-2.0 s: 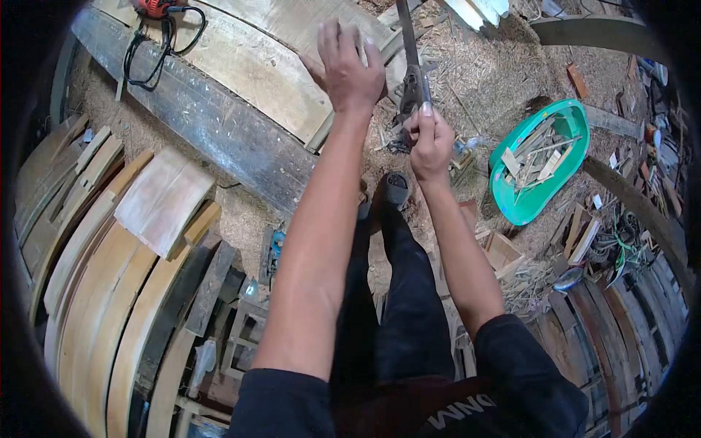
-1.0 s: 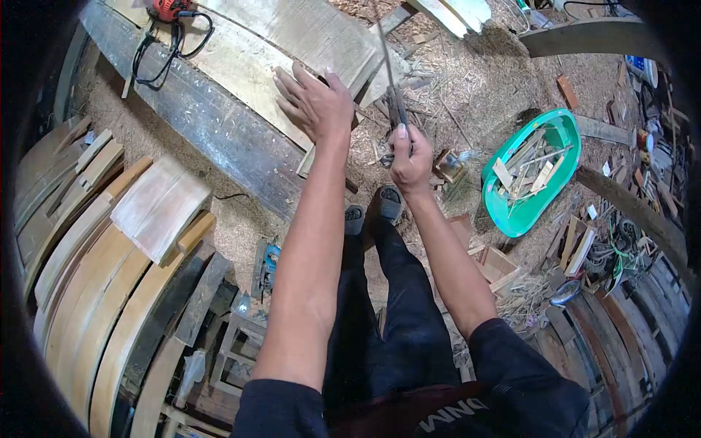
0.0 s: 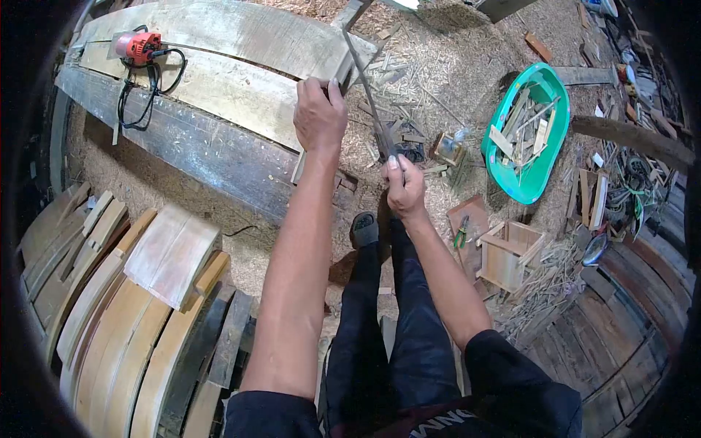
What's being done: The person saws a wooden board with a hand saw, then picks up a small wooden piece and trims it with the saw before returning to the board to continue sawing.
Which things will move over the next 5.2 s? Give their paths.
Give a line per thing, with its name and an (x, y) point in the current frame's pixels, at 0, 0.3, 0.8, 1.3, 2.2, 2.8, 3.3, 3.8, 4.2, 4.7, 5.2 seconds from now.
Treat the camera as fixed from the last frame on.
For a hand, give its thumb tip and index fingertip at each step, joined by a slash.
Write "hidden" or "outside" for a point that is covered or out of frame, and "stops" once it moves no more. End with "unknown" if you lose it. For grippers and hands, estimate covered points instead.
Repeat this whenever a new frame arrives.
hand saw: (371, 104) (372, 101) (375, 108) (367, 87) (377, 105) (378, 111) (368, 86) (380, 118) (379, 115) (383, 99) (381, 112)
right hand: (390, 160)/(388, 173) (388, 157)/(387, 171) (388, 168)/(388, 182) (385, 142)/(383, 158) (395, 166)/(390, 181) (394, 168)/(390, 181) (385, 149)/(384, 164) (396, 177)/(394, 192) (403, 175)/(408, 189) (397, 164)/(404, 174) (397, 170)/(395, 181)

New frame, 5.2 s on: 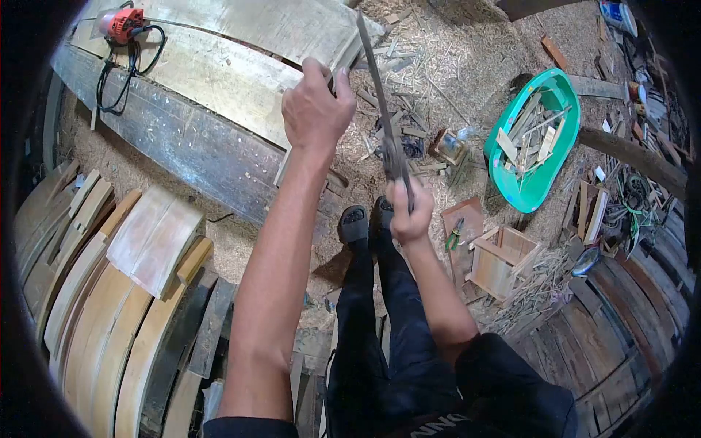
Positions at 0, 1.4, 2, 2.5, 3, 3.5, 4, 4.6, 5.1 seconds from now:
hand saw: (382, 106) (382, 97) (385, 100) (379, 79) (383, 98) (376, 76) (375, 72) (379, 79) (392, 68)
left hand: (345, 72)/(324, 76) (345, 75)/(326, 78) (341, 70)/(322, 72) (344, 72)/(332, 62) (344, 73)/(337, 63) (345, 74)/(337, 64) (343, 73)/(336, 64) (342, 72)/(337, 62) (341, 67)/(327, 62)
right hand: (395, 178)/(392, 190) (399, 174)/(395, 187) (399, 175)/(395, 189) (395, 148)/(393, 164) (404, 180)/(399, 198) (393, 154)/(390, 169) (392, 147)/(389, 164) (396, 152)/(393, 169) (411, 132)/(403, 152)

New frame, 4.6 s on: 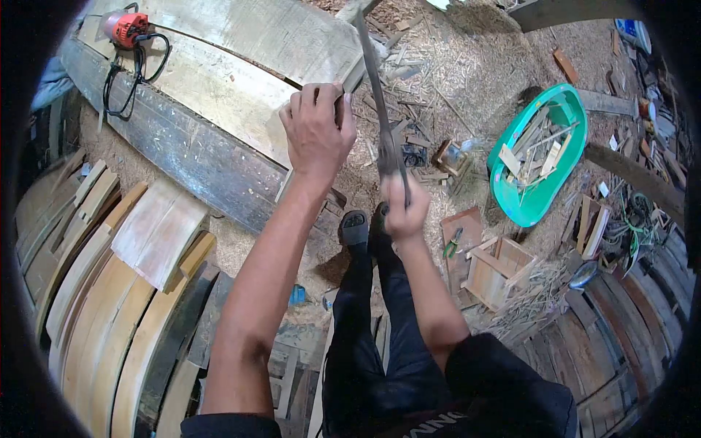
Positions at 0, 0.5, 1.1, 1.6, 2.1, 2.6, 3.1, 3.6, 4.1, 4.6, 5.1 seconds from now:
hand saw: (380, 104) (392, 99) hidden hidden hidden outside hidden hidden hidden outside outside
narrow wooden strip: (345, 82) (345, 82) outside hidden outside outside outside outside outside outside outside
left hand: (343, 97)/(338, 87) (341, 93)/(328, 87) outside unknown
right hand: (392, 179)/(388, 194) (406, 165)/(398, 181) outside/(587, 434) unknown

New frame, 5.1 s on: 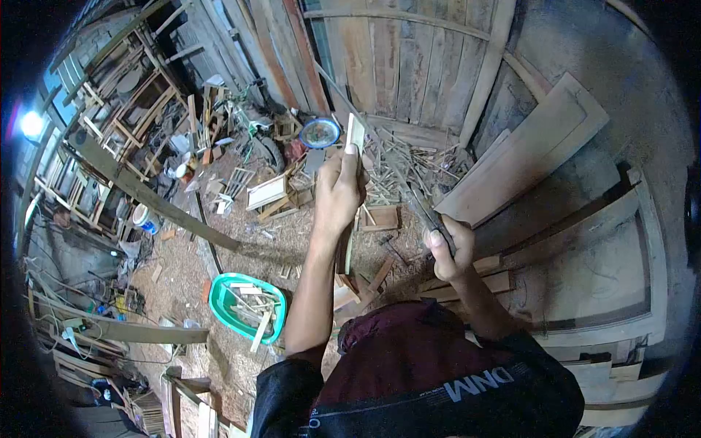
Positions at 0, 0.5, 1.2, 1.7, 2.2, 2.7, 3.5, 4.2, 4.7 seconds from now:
hand saw: (383, 155) (430, 184) (349, 160) (295, 117) (277, 116) (286, 131) (286, 174) stops
narrow wooden strip: (353, 151) (338, 213) (310, 193) (273, 147) (265, 132) (267, 153) (283, 184) stops
left hand: (349, 147)/(365, 172) (337, 214)/(341, 219) (314, 197)/(306, 185) (277, 150)/(271, 143) (268, 134)/(262, 133) (269, 155)/(265, 153) (286, 183)/(280, 179) stops
right hand: (431, 233)/(430, 237) (439, 225)/(429, 231) (367, 185)/(369, 196) (305, 127)/(309, 134) (287, 119)/(292, 124) (292, 133)/(298, 135) (295, 175)/(300, 178) stops

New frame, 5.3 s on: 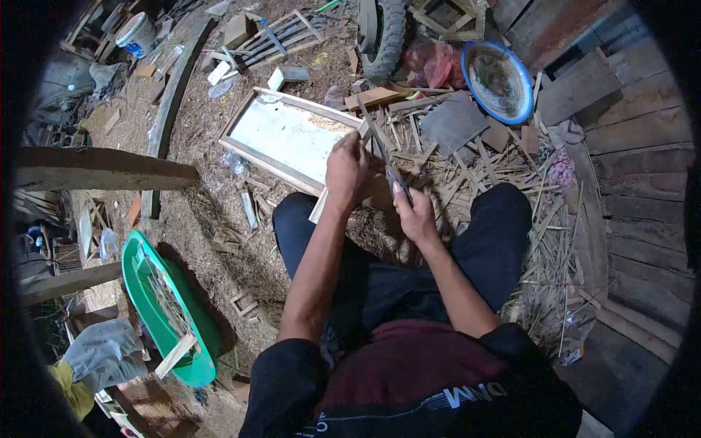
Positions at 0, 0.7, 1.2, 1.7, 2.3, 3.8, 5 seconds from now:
hand saw: (382, 151) (371, 135) (380, 156) (377, 145) (374, 142) (373, 129) (410, 134)
left hand: (362, 146)/(356, 139) (348, 132)/(344, 143) stops
right hand: (396, 187)/(397, 206) (382, 165)/(382, 187) (389, 189)/(389, 209) (388, 180)/(388, 202) (384, 177)/(386, 199) (389, 164)/(389, 187) (407, 170)/(410, 188)

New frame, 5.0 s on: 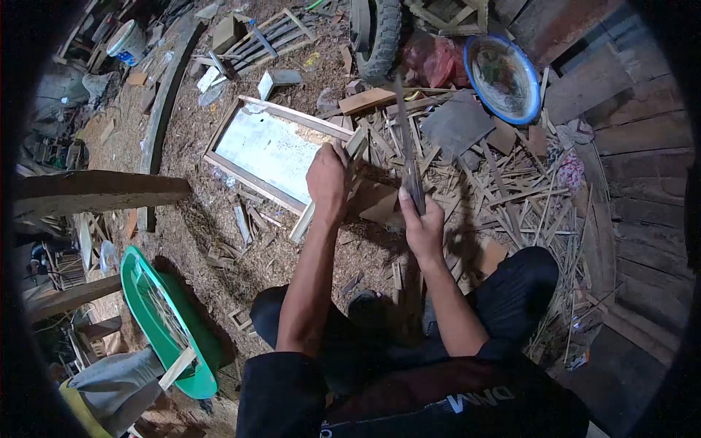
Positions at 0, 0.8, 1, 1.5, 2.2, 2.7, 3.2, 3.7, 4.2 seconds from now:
hand saw: (407, 148) (354, 65) (364, 80) (356, 95) (348, 111) (345, 127) (365, 159) (180, 9) hidden
narrow wooden strip: (329, 184) (330, 169) (339, 148) (341, 145) (340, 145) (334, 143) (336, 141) (187, 88) hidden
left hand: (339, 142)/(334, 156) (339, 119)/(345, 143) (334, 140)/(335, 153) (346, 151)/(334, 155) (339, 154)/(336, 158) (327, 149)/(331, 151) (332, 143)/(329, 143) (180, 91)/(194, 121) unknown
right hand: (404, 191)/(408, 210) (357, 89)/(359, 100) (364, 97)/(364, 113) (337, 117)/(346, 119) (327, 118)/(347, 114) (353, 149)/(367, 158) (381, 197)/(385, 212) (198, 67)/(217, 78) unknown

